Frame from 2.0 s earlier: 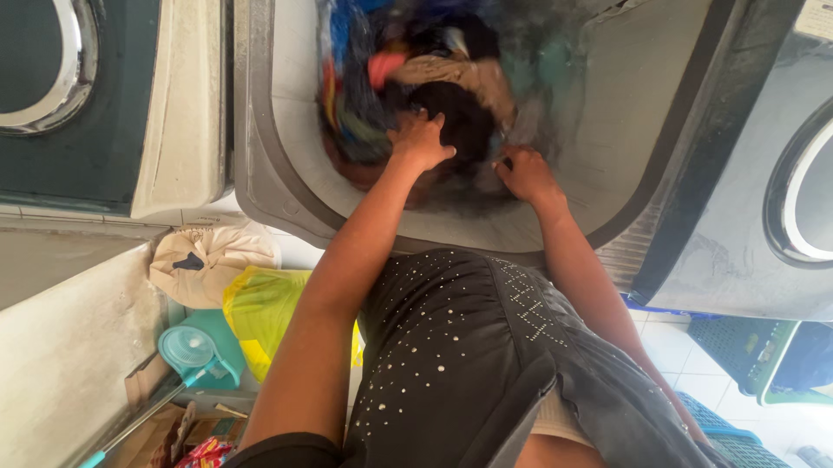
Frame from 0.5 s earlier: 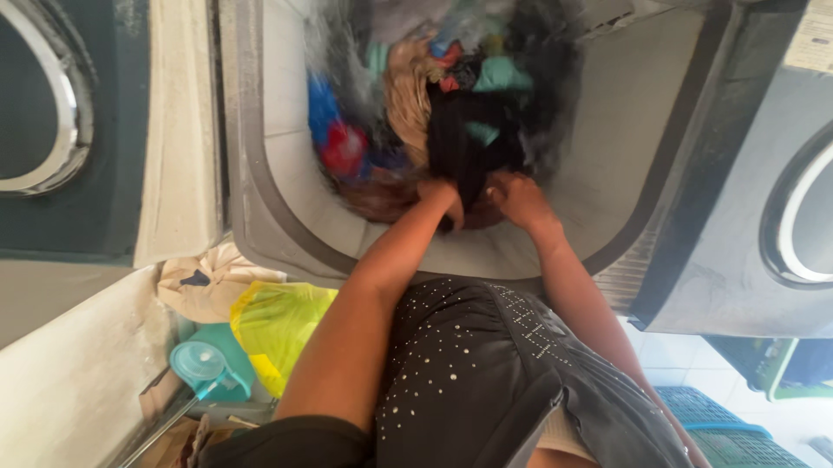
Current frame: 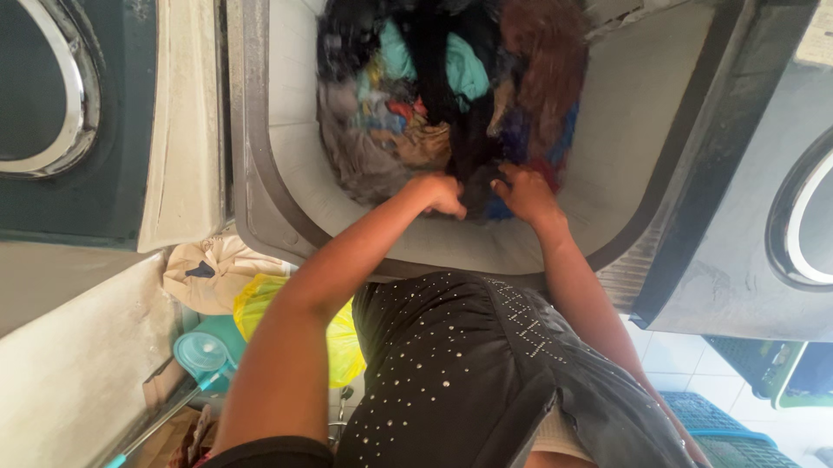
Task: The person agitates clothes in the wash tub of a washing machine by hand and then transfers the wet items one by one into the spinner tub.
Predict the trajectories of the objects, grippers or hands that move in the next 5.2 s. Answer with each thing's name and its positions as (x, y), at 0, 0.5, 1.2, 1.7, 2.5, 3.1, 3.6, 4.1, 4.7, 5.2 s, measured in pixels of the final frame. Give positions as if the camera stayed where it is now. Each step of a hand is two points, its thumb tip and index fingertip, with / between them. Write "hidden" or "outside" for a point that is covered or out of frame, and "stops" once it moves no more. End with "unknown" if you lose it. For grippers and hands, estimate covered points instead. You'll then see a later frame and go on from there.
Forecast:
black garment: (462, 117) (474, 93) (420, 129) (416, 104) (448, 96) (448, 96) (448, 96) (448, 68) (386, 145) (463, 64)
mint green garment bundle: (462, 65) (439, 64) (431, 123) (411, 136) (408, 93) (408, 93) (408, 93) (408, 93) hidden hidden
tan garment: (423, 140) (423, 140) (423, 140) (459, 101) (471, 86) stops
coral pink cloth: (388, 92) (388, 92) (388, 92) (388, 92) (388, 92) (431, 114) (467, 63) (467, 63) (467, 63) (559, 111)
left hand: (462, 219)/(453, 201) (433, 104)/(440, 39) (421, 171)/(416, 142) (436, 157)/(431, 132) (420, 201)/(412, 165) (443, 173)/(430, 165) (427, 182)/(414, 152) (410, 180)/(409, 144) (382, 175)/(355, 123) (445, 176)/(433, 129)
right hand: (495, 184)/(502, 167) (485, 175)/(489, 157) (455, 110)/(458, 55) (469, 183)/(470, 170) (502, 127)/(477, 81) (463, 245)/(455, 231) (481, 126)/(480, 90) (489, 149)/(469, 100) (415, 173)/(420, 170) (533, 111)/(537, 88)

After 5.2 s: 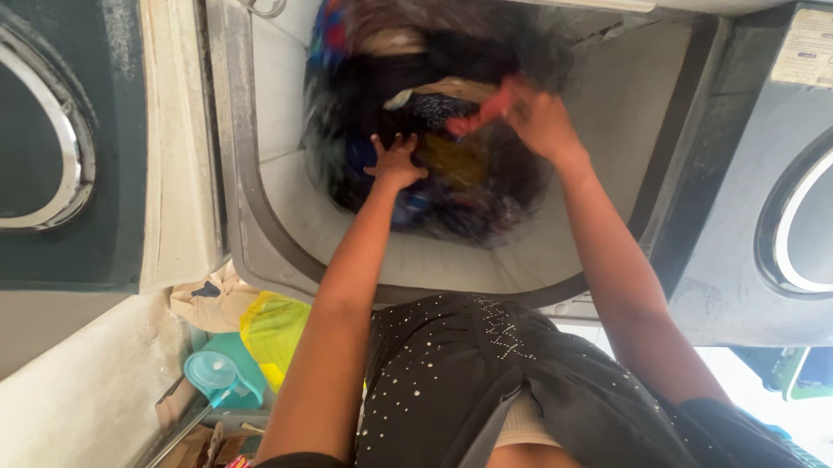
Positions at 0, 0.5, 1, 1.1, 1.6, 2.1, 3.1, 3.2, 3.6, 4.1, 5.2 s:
black garment: (436, 65) (436, 65) (479, 157) (477, 159) (461, 180) (461, 180) (461, 180) (461, 180) (412, 141) (462, 113) (466, 157)
tan garment: (456, 88) (456, 88) (456, 88) (456, 88) (456, 88) (456, 88) (456, 88) (456, 88) (456, 88) (456, 88) (445, 152)
navy patterned garment: (507, 121) (507, 121) (507, 121) (507, 121) (507, 121) (494, 126) (431, 118) (437, 136) (457, 218) (524, 123) (522, 45)
coral pink cloth: (484, 110) (425, 165) (379, 144) stops
left hand: (428, 176)/(415, 130) (434, 190)/(428, 171) (439, 178)/(430, 151) (439, 179)/(429, 149) (448, 185)/(441, 146) (425, 201)/(413, 162) (426, 209)/(408, 172) (428, 210)/(409, 170) (427, 221)/(424, 149) (431, 141)/(446, 102) (431, 184)/(442, 132)
right hand: (506, 109)/(510, 86) (518, 178)/(525, 157) (515, 170)/(521, 152) (516, 167)/(520, 149) (508, 170)/(511, 152) (489, 167)/(512, 122) (468, 164)/(462, 148) (466, 185)/(458, 169) (480, 255)/(471, 239) (533, 205)/(530, 184) (528, 198)/(524, 181)

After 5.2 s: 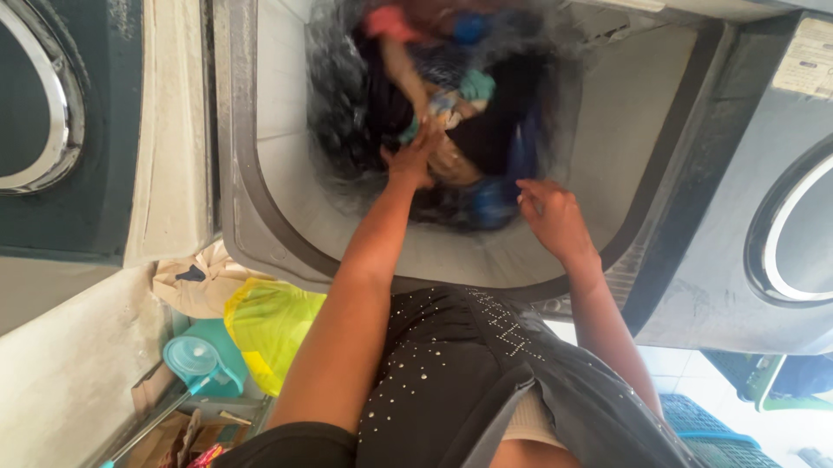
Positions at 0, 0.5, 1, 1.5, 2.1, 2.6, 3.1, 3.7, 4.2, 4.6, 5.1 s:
black garment: (497, 124) (497, 124) (497, 124) (497, 124) (497, 124) (497, 124) (477, 158) (384, 113) (502, 137) (437, 120) (464, 100)
mint green garment bundle: (476, 86) (398, 123) (471, 113) (471, 113) (471, 113) (471, 113) (471, 113) (471, 113) hidden hidden hidden
tan garment: (442, 149) (450, 92) (450, 92) (450, 92) (420, 152) (426, 201) (368, 151) (458, 46) stops
left hand: (428, 183)/(441, 132) (451, 155)/(456, 121) (408, 175)/(415, 116) (326, 154)/(321, 158) (408, 175)/(421, 152) (439, 258)/(426, 245) (450, 217)/(445, 178) (423, 157)/(409, 155) (458, 136)/(429, 115) (458, 151)/(433, 125) (450, 152)/(427, 127)
right hand: (524, 200)/(520, 183) (520, 202)/(517, 184) (519, 201)/(518, 185) (528, 205)/(527, 189) (514, 202)/(515, 186) (518, 201)/(521, 187) (492, 179)/(490, 141) (436, 219)/(445, 208) (628, 201)/(633, 195) (564, 196)/(575, 183) (517, 191)/(523, 181)

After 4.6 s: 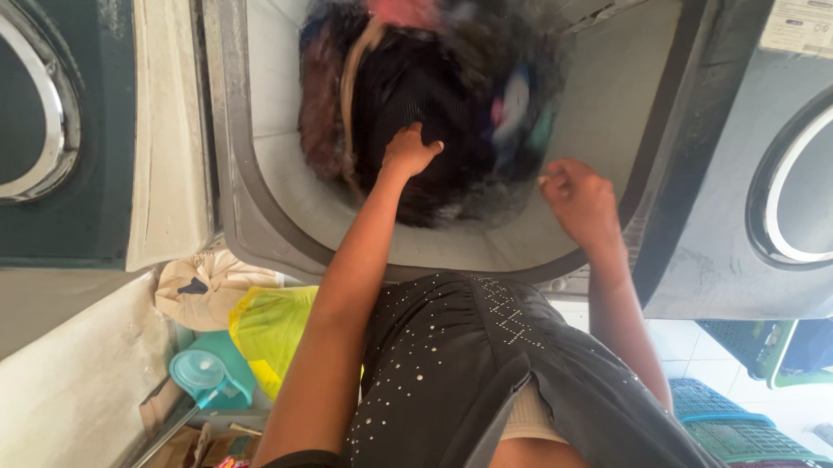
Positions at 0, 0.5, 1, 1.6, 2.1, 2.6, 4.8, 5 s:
black garment: (410, 110) (435, 84) (385, 121) (409, 160) stops
left hand: (441, 145)/(415, 121) (433, 146)/(409, 123) (429, 157)/(405, 127) (377, 188)/(355, 165) (376, 195)/(356, 171) (376, 195)/(358, 172) (390, 163)/(372, 134) (438, 178)/(416, 144)
right hand: (543, 179)/(553, 166) (501, 180)/(507, 170) (486, 174)/(491, 160) (481, 183)/(485, 172) (476, 181)/(481, 171) (487, 178)/(489, 174) unknown

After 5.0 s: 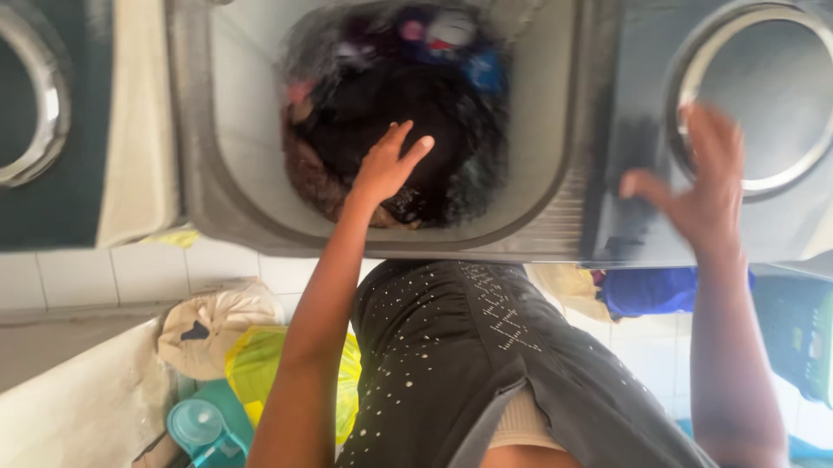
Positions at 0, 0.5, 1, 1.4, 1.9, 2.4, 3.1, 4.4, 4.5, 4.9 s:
black garment: (397, 124) (397, 124) (397, 124) (397, 124) (397, 124) (404, 125) (412, 154) (754, 205) (755, 205) (659, 209)
gray spinner lid with round window: (729, 124) (709, 148) (773, 159) (764, 96) (754, 21) stops
left hand: (428, 139)/(406, 117) (552, 140)/(534, 102) (540, 132)/(529, 104) (493, 164)/(487, 143) (427, 183)/(400, 158) (431, 152)/(408, 83) (416, 200)/(421, 181) unknown
right hand: (616, 186)/(680, 108) (612, 300)/(642, 249) (818, 278)/outside outside outside (751, 166)/(767, 143) (495, 146)/(499, 119) outside outside (725, 206)/(729, 245)

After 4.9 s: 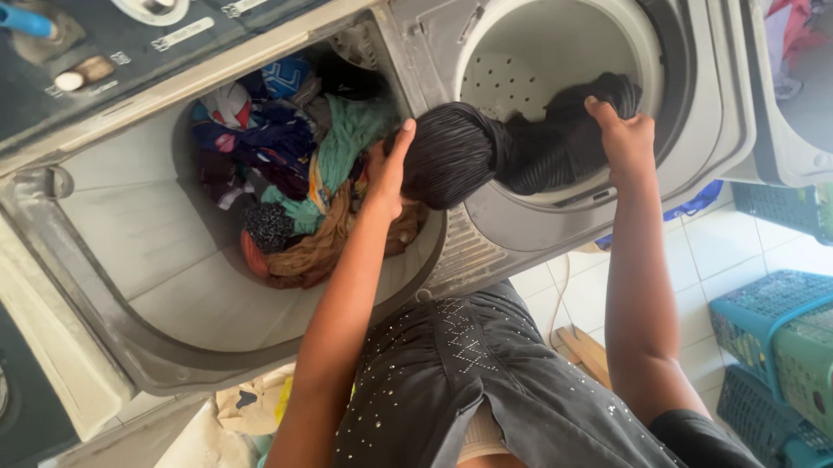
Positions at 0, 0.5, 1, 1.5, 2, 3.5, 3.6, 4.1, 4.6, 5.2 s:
black garment: (521, 146) (578, 98) (493, 126) (493, 126) (493, 126) (493, 126) (493, 126) hidden hidden hidden
mint green garment bundle: (346, 140) (346, 140) (346, 140) (354, 130) (349, 173) (411, 257) (416, 249) (469, 99) (521, 87) (502, 110)
tan garment: (325, 244) (325, 244) (325, 244) (325, 244) (325, 244) (325, 244) (325, 244) (462, 202) (527, 181) (457, 213)
navy patterned garment: (260, 137) (260, 137) (260, 137) (260, 137) (260, 137) (260, 137) (260, 137) (260, 137) (260, 137) (349, 123)
left hand: (403, 123)/(396, 134) (595, 32)/(541, 11) (306, 129)/(284, 116) (355, 179)/(309, 149) (339, 243)/(319, 215) (375, 323)/(322, 226) (407, 305)/(365, 228) (436, 234)/(372, 95) (692, 64)/(678, 14) (325, 104)/(286, 104)
right hand: (593, 104)/(618, 138) (624, 69)/(618, 66) (593, 130)/(619, 105) (521, 116)/(531, 91) (456, 137)/(451, 119) (418, 265)/(425, 248) (419, 263)/(428, 245) (425, 169)/(459, 101) (600, 85)/(634, 59) (513, 56)/(526, 31)

